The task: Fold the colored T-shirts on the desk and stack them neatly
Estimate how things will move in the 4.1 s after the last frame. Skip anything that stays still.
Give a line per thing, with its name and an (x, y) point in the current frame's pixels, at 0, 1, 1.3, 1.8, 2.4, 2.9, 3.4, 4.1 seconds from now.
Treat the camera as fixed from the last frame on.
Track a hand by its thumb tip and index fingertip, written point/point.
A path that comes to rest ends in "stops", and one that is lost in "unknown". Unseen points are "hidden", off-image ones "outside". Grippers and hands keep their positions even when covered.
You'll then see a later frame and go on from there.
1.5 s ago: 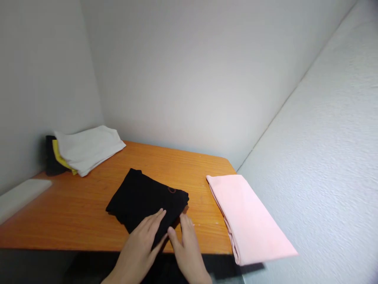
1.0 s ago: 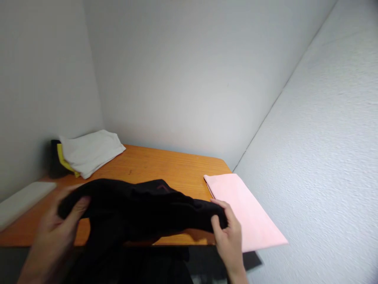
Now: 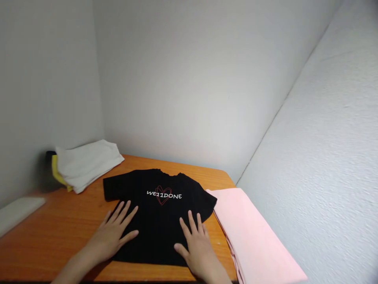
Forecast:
black T-shirt with heart print: (159, 215) (157, 228) (157, 226) (152, 234) (149, 229) (150, 225) (153, 220) (161, 241)
left hand: (136, 229)/(137, 208) (189, 268)/(196, 268) (141, 248)/(139, 250) (108, 235)/(107, 239) (122, 184)/(115, 188) (133, 182)/(130, 182) (164, 208)/(167, 197) (141, 228)/(151, 222)
right hand: (177, 247)/(179, 220) (204, 180)/(205, 180) (175, 163)/(177, 161) (152, 177)/(155, 172) (142, 176)/(141, 175) (125, 227)/(145, 201) outside/(135, 237) outside/(154, 275)

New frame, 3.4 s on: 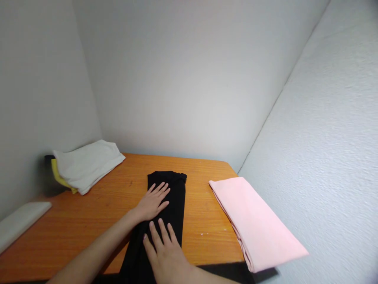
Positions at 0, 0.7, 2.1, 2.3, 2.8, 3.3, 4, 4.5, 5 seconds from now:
black T-shirt with heart print: (161, 215) (170, 233) (171, 230) (171, 228) (178, 228) (264, 218) (241, 201) stops
white T-shirt: (89, 164) (89, 164) (89, 164) (89, 164) (89, 164) (89, 164) (89, 164) (93, 161) (148, 211)
left hand: (169, 202)/(172, 192) (150, 224)/(158, 217) (155, 209)/(145, 213) (159, 210)/(151, 219) (172, 208)/(161, 205) (252, 201)/(232, 193) (150, 185)/(146, 181) (92, 179)/(97, 180) (118, 225)/(124, 226)
right hand: outside/(144, 231) outside/(166, 265) (190, 206)/(198, 210) (191, 196)/(194, 202) (192, 205)/(196, 207) (269, 195)/(272, 193) unknown

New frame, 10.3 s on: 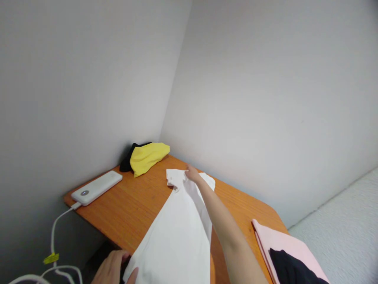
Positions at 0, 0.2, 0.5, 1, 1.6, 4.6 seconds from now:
white T-shirt: (180, 233) (180, 229) (178, 228) (180, 214) (182, 233) (292, 228)
right hand: (183, 169)/(184, 166) (186, 184)/(191, 180) (182, 188)/(192, 183) (181, 188)/(193, 182) (177, 216)/(187, 203) outside

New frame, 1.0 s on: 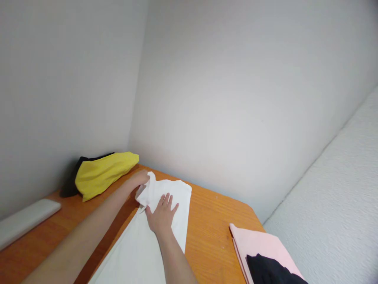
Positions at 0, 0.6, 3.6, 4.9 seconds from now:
white T-shirt: (151, 237) (148, 268) (314, 267) outside
left hand: (155, 178)/(153, 175) (146, 222)/(158, 209) (264, 226)/(242, 204) (138, 194)/(136, 188)
right hand: (148, 206)/(164, 195) (137, 247)/(154, 224) (360, 280)/(351, 268) unknown

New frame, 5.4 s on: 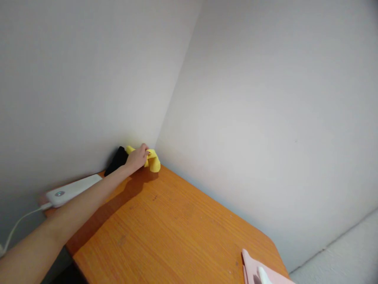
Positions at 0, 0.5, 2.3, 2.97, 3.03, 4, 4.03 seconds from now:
yellow T-shirt: (148, 158) (171, 265) (206, 236) (171, 242) (171, 242) (166, 265) (166, 265)
left hand: (149, 154)/(149, 153) (134, 262)/(149, 267) unknown

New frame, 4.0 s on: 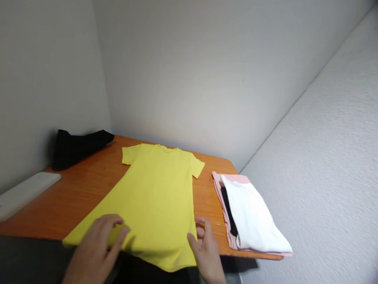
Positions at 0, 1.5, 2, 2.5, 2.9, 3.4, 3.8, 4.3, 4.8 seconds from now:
yellow T-shirt: (157, 204) (157, 204) (153, 201) (148, 197) (150, 190) (151, 183) (152, 185) (153, 186) (144, 200)
right hand: (188, 232)/(193, 223) (171, 133)/(173, 134) unknown

